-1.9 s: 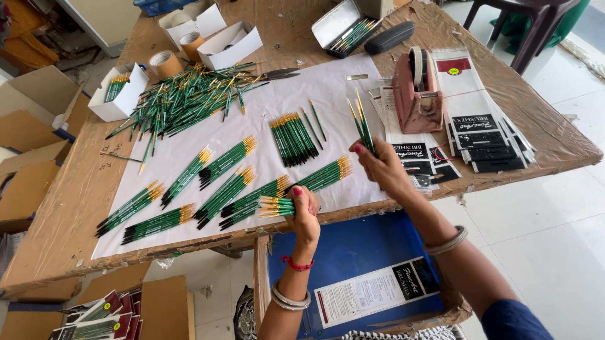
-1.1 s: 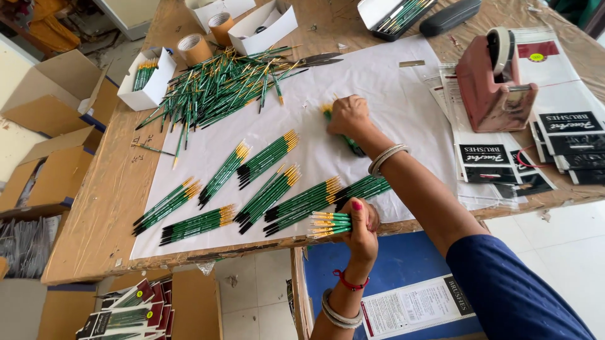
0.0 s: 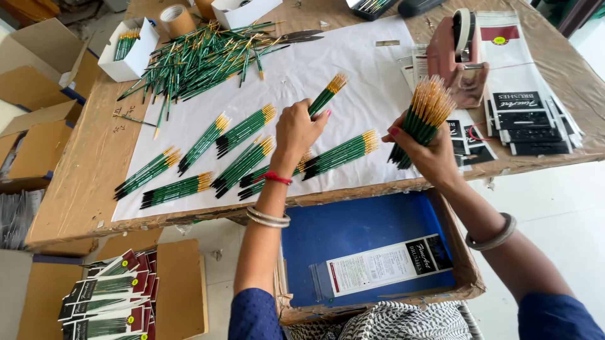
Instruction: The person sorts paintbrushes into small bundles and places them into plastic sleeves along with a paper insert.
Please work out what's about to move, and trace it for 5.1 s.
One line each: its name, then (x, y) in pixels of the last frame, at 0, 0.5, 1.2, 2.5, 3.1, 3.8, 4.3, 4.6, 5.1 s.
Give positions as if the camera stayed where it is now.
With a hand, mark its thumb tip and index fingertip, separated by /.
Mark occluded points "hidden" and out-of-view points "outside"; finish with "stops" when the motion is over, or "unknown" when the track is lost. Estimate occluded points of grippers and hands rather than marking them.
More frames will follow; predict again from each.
large bunch of green paintbrushes: (421, 123) (401, 131) (404, 131) (407, 130) (398, 127) (403, 127) (399, 129) (402, 127) (403, 127)
small bundle of green paintbrushes: (320, 101) (311, 121) (322, 120) stops
single green paintbrush: hidden hidden hidden hidden (369, 138) (272, 50) hidden hidden hidden
left hand: (328, 112)/(314, 121) (329, 128)/(303, 116) (392, 128)/(391, 120) (393, 123)/(381, 97) (362, 124)/(363, 118) (269, 58)/(268, 36) (375, 120)/(372, 118) (346, 105)/(356, 106) (382, 120)/(376, 121)
right hand: (390, 134)/(391, 133) (377, 154)/(375, 155) (377, 166)/(372, 153) (376, 165)/(372, 146) stops

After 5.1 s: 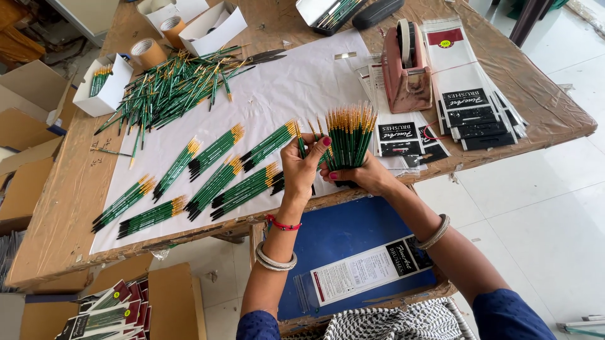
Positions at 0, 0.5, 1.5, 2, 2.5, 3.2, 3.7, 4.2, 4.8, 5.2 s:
large bunch of green paintbrushes: (347, 144) (352, 143) (352, 143) (353, 144) (384, 135) (370, 138) (342, 149) (340, 147) (337, 147) (342, 145)
small bundle of green paintbrushes: (303, 154) (298, 154) (304, 149) (307, 149) (327, 148) (280, 112) (273, 106) stops
left hand: (327, 139)/(324, 141) (290, 135)/(301, 142) (329, 133)/(330, 135) (330, 135)/(332, 136) (345, 147)/(336, 167) (290, 110)/(274, 99) (290, 101)/(332, 107) (343, 158)/(343, 154) (347, 162)/(347, 158) (321, 145)/(316, 146)
right hand: (331, 177)/(325, 166) (332, 176)/(325, 168) (333, 174)/(325, 167) (332, 174)/(326, 169) (356, 153)/(355, 155) (351, 154)/(351, 165) (334, 174)/(326, 166) stops

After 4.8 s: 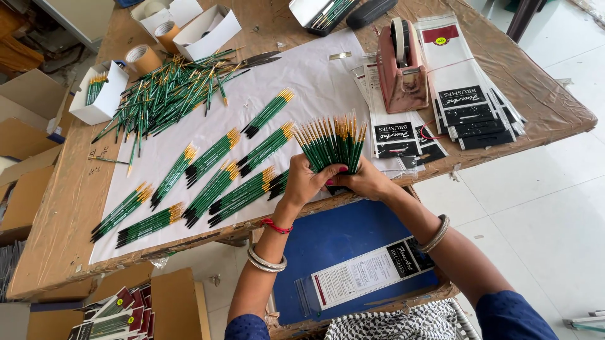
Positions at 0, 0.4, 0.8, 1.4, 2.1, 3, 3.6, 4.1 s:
large bunch of green paintbrushes: (334, 151) (339, 149) (342, 152) (353, 148) (342, 146) (351, 141) stops
single green paintbrush: hidden (305, 161) (245, 119) (210, 76) hidden hidden hidden hidden
left hand: (344, 166)/(344, 162) (317, 150)/(312, 151) (228, 113)/(231, 110) (220, 83)/(217, 70) (301, 135)/(306, 132) (311, 131)/(319, 134) (309, 129)/(316, 132) (326, 133)/(325, 133)
right hand: (328, 180)/(323, 174) (328, 179)/(322, 170) (332, 181)/(326, 170) (336, 177)/(332, 169) (327, 178)/(322, 169) (329, 174)/(321, 163) (330, 176)/(318, 168) (332, 169)/(324, 158)

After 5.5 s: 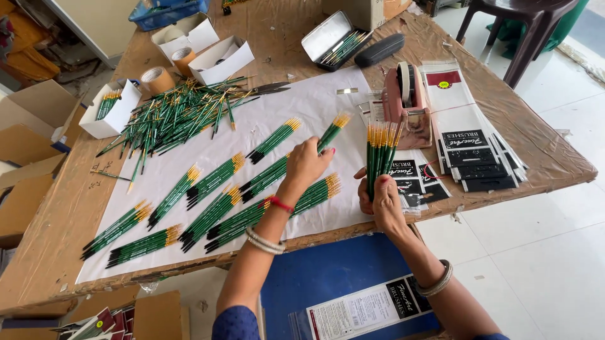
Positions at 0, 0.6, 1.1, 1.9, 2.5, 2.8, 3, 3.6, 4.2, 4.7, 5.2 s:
large bunch of green paintbrushes: (380, 159) (369, 156) (366, 172) (333, 173) (334, 173) (332, 175) (333, 171) (340, 168) (344, 167) stops
small bundle of green paintbrushes: (324, 140) (330, 136) (334, 138) stops
left hand: (335, 146)/(324, 154) (341, 144)/(323, 132) (338, 144)/(327, 139) (346, 194)/(346, 191) (344, 196)/(346, 190) (349, 197)/(354, 182) (343, 196)/(340, 191) (295, 161)/(304, 158) (300, 156)/(310, 164) (325, 162)/(331, 165) (335, 164)/(334, 167)
right hand: (383, 175)/(358, 179) (363, 172)/(361, 189) (344, 185)/(337, 184) (333, 204)/(330, 202) (336, 203)/(331, 191) (332, 208)/(328, 192) (330, 207)/(324, 201) (330, 202)/(320, 190) (332, 203)/(320, 191) (332, 200)/(323, 188) (331, 199)/(325, 189)

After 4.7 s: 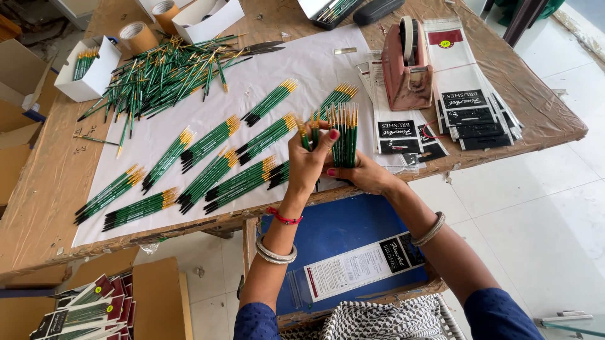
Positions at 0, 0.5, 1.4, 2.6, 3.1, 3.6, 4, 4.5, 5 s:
large bunch of green paintbrushes: (343, 140) (343, 140) (337, 131) (341, 137) (340, 138) (348, 136) (312, 75) (313, 60) (303, 68)
small bundle of green paintbrushes: (309, 144) (306, 144) (157, 99) (295, 143) (306, 139) (284, 172) (275, 176) (285, 166) (270, 150)
left hand: (323, 131)/(328, 135) (333, 134)/(332, 137) (173, 78)/(179, 80) (307, 129)/(314, 133) (330, 129)/(330, 127) (293, 162)/(294, 170) (292, 159)/(297, 178) (303, 152)/(302, 174) (291, 146)/(293, 169)
right hand: (328, 172)/(320, 160) (328, 171)/(321, 160) (340, 155)/(336, 160) (328, 165)/(320, 156) (328, 165)/(317, 156) (332, 164)/(319, 156) (317, 82)/(328, 97) (310, 71)/(325, 64) (309, 174)/(299, 170)

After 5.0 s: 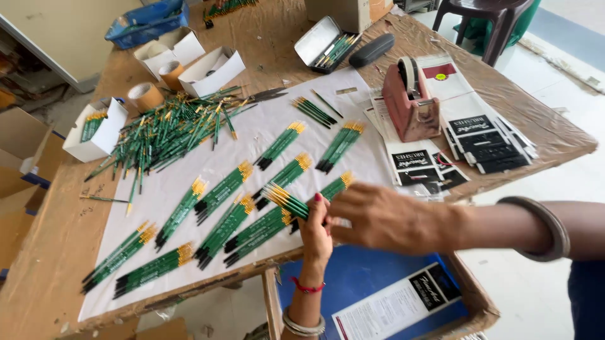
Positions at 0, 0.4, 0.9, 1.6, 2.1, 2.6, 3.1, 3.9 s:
small bundle of green paintbrushes: (295, 205) (416, 279) (365, 149) (593, 257) (448, 298) (442, 302) (462, 287) (456, 289)
plastic sleeve with printed paper insert: (392, 307) (392, 307) (392, 307) (392, 307) (403, 328) (380, 304) (412, 306) (418, 310)
left hand: (317, 198)/(321, 223) (407, 266)/(444, 270) outside (441, 290)/(441, 281) outside/(359, 335) (371, 338)/(308, 303) (436, 337)/(421, 301) (446, 334)/(432, 321)
right hand: (351, 232)/(339, 229) outside/(395, 310) (337, 148)/(347, 175) outside/(591, 271) (428, 295)/(434, 308) (413, 325)/(410, 321) (427, 294)/(416, 292) (428, 305)/(428, 301)

